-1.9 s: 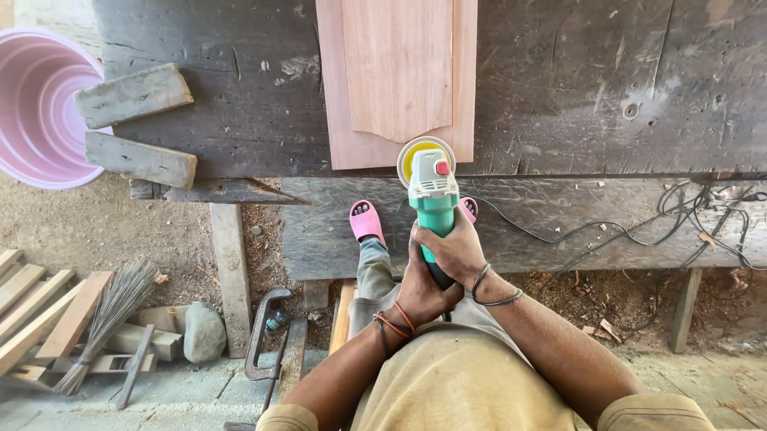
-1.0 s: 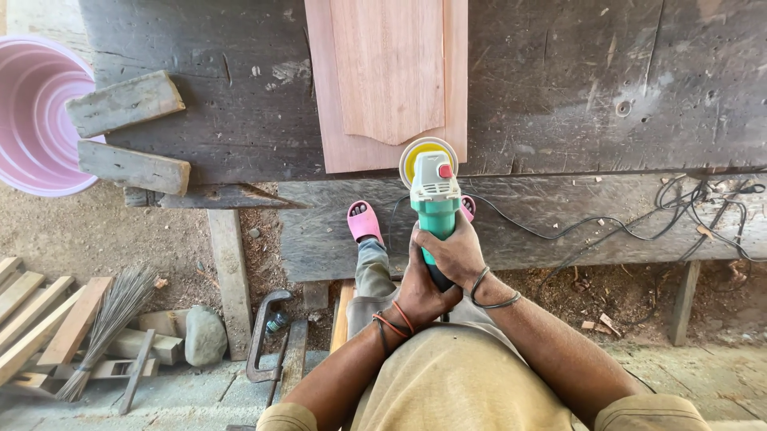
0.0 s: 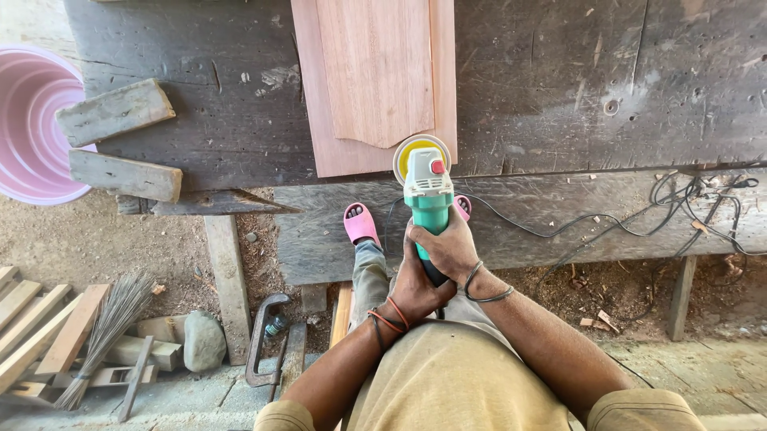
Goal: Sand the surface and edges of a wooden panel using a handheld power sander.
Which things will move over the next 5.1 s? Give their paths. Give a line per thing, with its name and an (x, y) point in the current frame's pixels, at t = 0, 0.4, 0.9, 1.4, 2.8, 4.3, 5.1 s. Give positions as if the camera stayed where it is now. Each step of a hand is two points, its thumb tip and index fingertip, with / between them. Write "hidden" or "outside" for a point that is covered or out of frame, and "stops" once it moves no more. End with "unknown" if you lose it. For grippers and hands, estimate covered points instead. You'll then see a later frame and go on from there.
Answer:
green and white power sander: (429, 200) (441, 200) (424, 199) (428, 198) (416, 199) (413, 204) (432, 202)
left hand: (455, 280)/(423, 223) (459, 281)/(430, 216) (447, 281)/(418, 225) (446, 279)/(420, 221) (434, 279)/(405, 223) (434, 285)/(406, 227) (448, 282)/(421, 220)
right hand: (413, 230)/(423, 207) (422, 230)/(431, 211) (406, 228)/(417, 205) (409, 227)/(420, 206) (398, 228)/(410, 207) (396, 233)/(408, 210) (413, 229)/(425, 209)

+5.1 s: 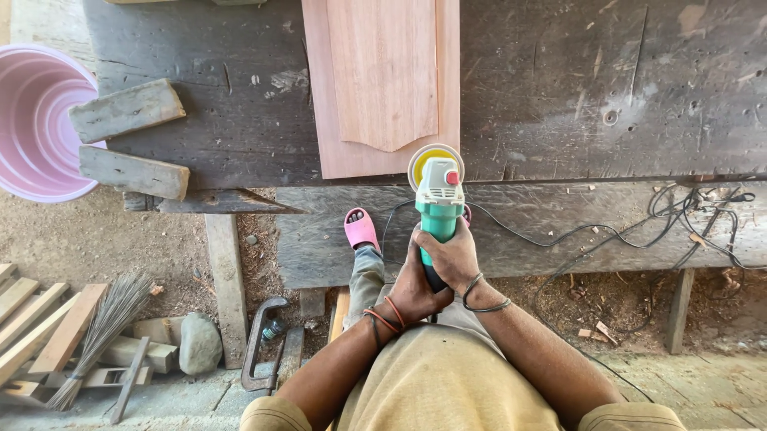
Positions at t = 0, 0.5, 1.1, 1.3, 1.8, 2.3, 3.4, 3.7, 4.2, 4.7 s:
green and white power sander: (439, 208) (469, 210) (398, 216) (374, 217) (385, 215) (410, 212) (438, 208) (420, 206) (421, 205) (442, 204)
left hand: (452, 288)/(427, 226) (475, 290)/(455, 230) (426, 295)/(396, 240) (411, 294)/(382, 243) (412, 292)/(385, 240) (427, 293)/(399, 232) (451, 289)/(425, 229) (440, 285)/(415, 235) (440, 283)/(414, 229) (453, 283)/(430, 220)
right hand: (419, 234)/(431, 215) (446, 234)/(456, 217) (382, 244)/(395, 221) (359, 246)/(372, 221) (368, 244)/(382, 221) (392, 240)/(404, 219) (419, 234)/(432, 215) (402, 234)/(415, 211) (404, 231)/(415, 211) (423, 229)/(434, 210)

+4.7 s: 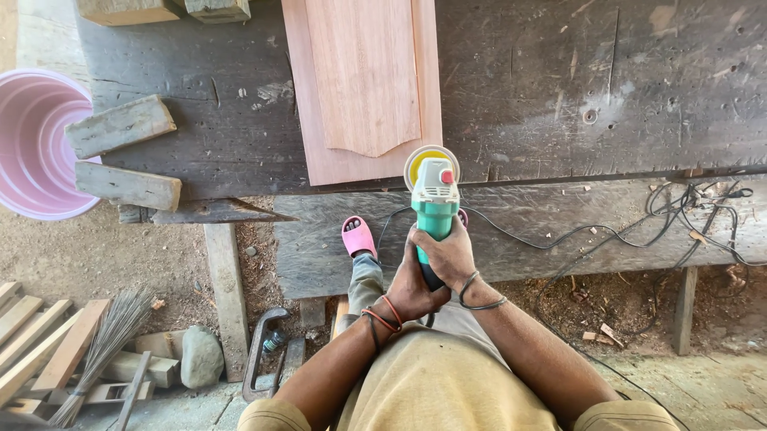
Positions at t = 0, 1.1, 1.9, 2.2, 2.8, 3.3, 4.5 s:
green and white power sander: (434, 208) (411, 210) (423, 206) (432, 207) (416, 210) (426, 205) (447, 191)
left hand: (447, 286)/(422, 224) (431, 286)/(406, 233) (436, 283)/(411, 225) (443, 284)/(420, 223) (436, 289)/(412, 236) (440, 283)/(416, 227) (456, 270)/(432, 208)
right hand: (415, 234)/(426, 215) (394, 237)/(406, 216) (404, 230)/(416, 213) (412, 231)/(423, 214) (399, 236)/(412, 217) (408, 230)/(419, 214) (427, 214)/(437, 200)

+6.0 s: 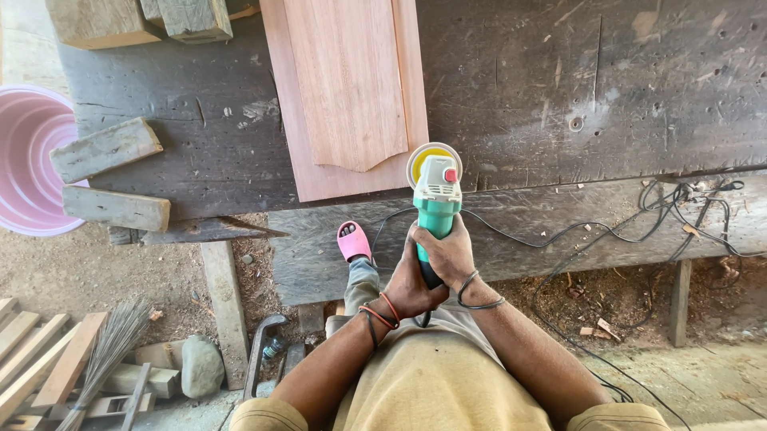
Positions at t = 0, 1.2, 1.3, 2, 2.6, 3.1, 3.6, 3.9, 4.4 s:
green and white power sander: (436, 205) (410, 215) (416, 215) (455, 217) (390, 218) (426, 215) (440, 220) (379, 226) (319, 231)
left hand: (448, 286)/(423, 225) (427, 293)/(401, 239) (431, 293)/(405, 237) (460, 297)/(440, 240) (415, 293)/(386, 243) (441, 292)/(414, 233) (448, 299)/(427, 241) (401, 304)/(375, 250) (355, 303)/(328, 259)
right hand: (416, 231)/(430, 213) (391, 243)/(404, 222) (397, 242)/(409, 222) (431, 240)/(440, 221) (373, 246)/(386, 225) (407, 239)/(419, 221) (415, 244)/(424, 224) (361, 253)/(375, 231) (304, 263)/(319, 236)

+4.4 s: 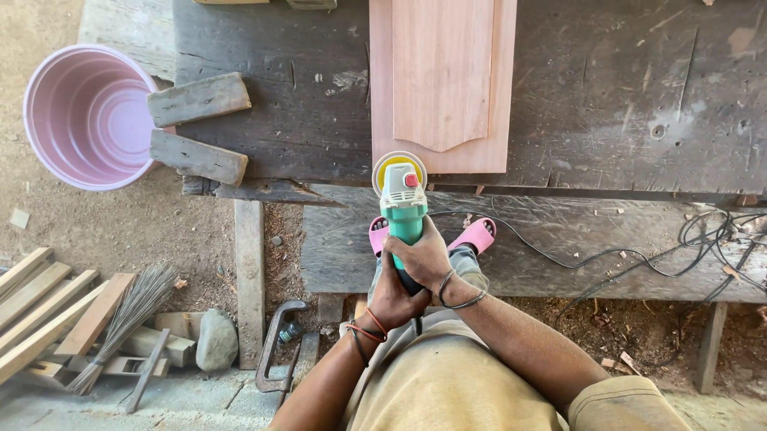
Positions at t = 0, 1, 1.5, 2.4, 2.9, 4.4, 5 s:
green and white power sander: (404, 212) (441, 216) (473, 217) (448, 219) (417, 214) (439, 214) (488, 215)
left hand: (430, 289)/(405, 242) (457, 294)/(435, 239) (479, 296)/(459, 235) (461, 299)/(439, 241) (437, 292)/(411, 240) (451, 292)/(429, 234) (493, 294)/(473, 232)
right hand: (388, 240)/(401, 218) (422, 240)/(434, 223) (452, 239)/(463, 223) (430, 242)/(443, 224) (400, 240)/(413, 222) (420, 237)/(432, 223) (467, 237)/(477, 224)

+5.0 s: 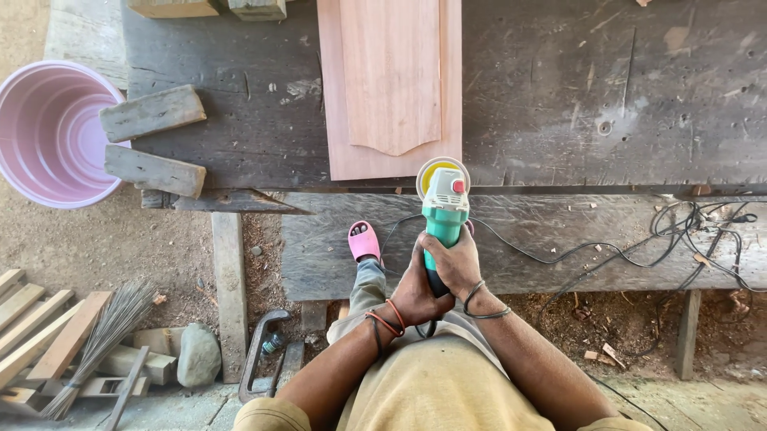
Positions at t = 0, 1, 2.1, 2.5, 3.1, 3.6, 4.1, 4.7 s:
green and white power sander: (445, 215) (386, 220) (365, 212) (358, 207) (376, 215) (408, 216) (444, 221) (360, 219)
left hand: (452, 294)/(431, 233) (411, 298)/(383, 243) (382, 289)/(357, 236) (376, 284)/(350, 229) (391, 293)/(369, 239) (418, 294)/(396, 236) (446, 298)/(427, 237) (389, 297)/(366, 252)
right hand: (424, 238)/(436, 225) (369, 246)/(382, 226) (346, 238)/(361, 221) (342, 233)/(355, 216) (357, 240)/(372, 224) (388, 239)/(402, 225) (422, 242)/(436, 228) (345, 247)/(361, 224)

